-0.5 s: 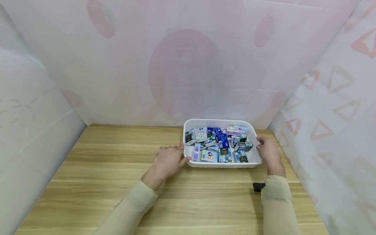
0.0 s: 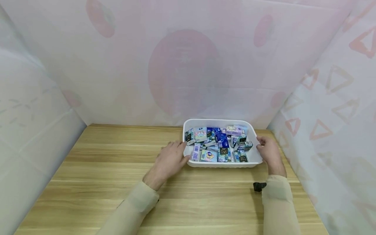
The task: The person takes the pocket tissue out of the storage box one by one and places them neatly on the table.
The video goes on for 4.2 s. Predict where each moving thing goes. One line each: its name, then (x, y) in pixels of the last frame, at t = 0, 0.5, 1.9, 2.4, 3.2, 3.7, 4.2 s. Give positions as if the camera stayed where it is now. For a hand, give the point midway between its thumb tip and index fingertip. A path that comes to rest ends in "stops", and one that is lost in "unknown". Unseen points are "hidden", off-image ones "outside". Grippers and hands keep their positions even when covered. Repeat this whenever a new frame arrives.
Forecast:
purple pocket tissue pack: (196, 152) (198, 149) (191, 135) (172, 129) (144, 126) (132, 125) (124, 126)
left hand: (183, 148) (195, 148) (185, 135) (166, 127) (139, 124) (128, 125) (121, 127)

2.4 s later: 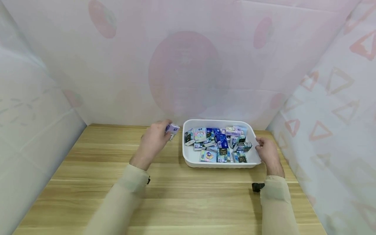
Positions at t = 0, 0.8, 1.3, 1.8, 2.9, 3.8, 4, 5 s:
purple pocket tissue pack: (172, 129) (144, 126) (133, 125) (124, 126) (118, 133) (113, 132) stops
left hand: (166, 127) (139, 125) (128, 125) (122, 127) (113, 132) (122, 131) (128, 130) (163, 130)

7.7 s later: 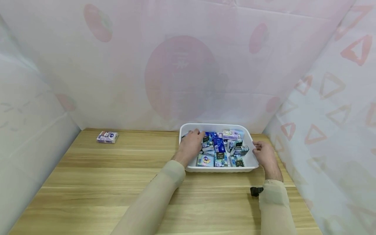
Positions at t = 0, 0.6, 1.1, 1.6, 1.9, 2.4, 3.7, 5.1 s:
light blue pocket tissue pack: (200, 135) (200, 134) (198, 132) (186, 127) (176, 126) (159, 128) (130, 133) (130, 137)
left hand: (197, 138) (195, 135) (192, 133) (181, 128) (172, 127) (155, 128) (127, 134) (121, 136)

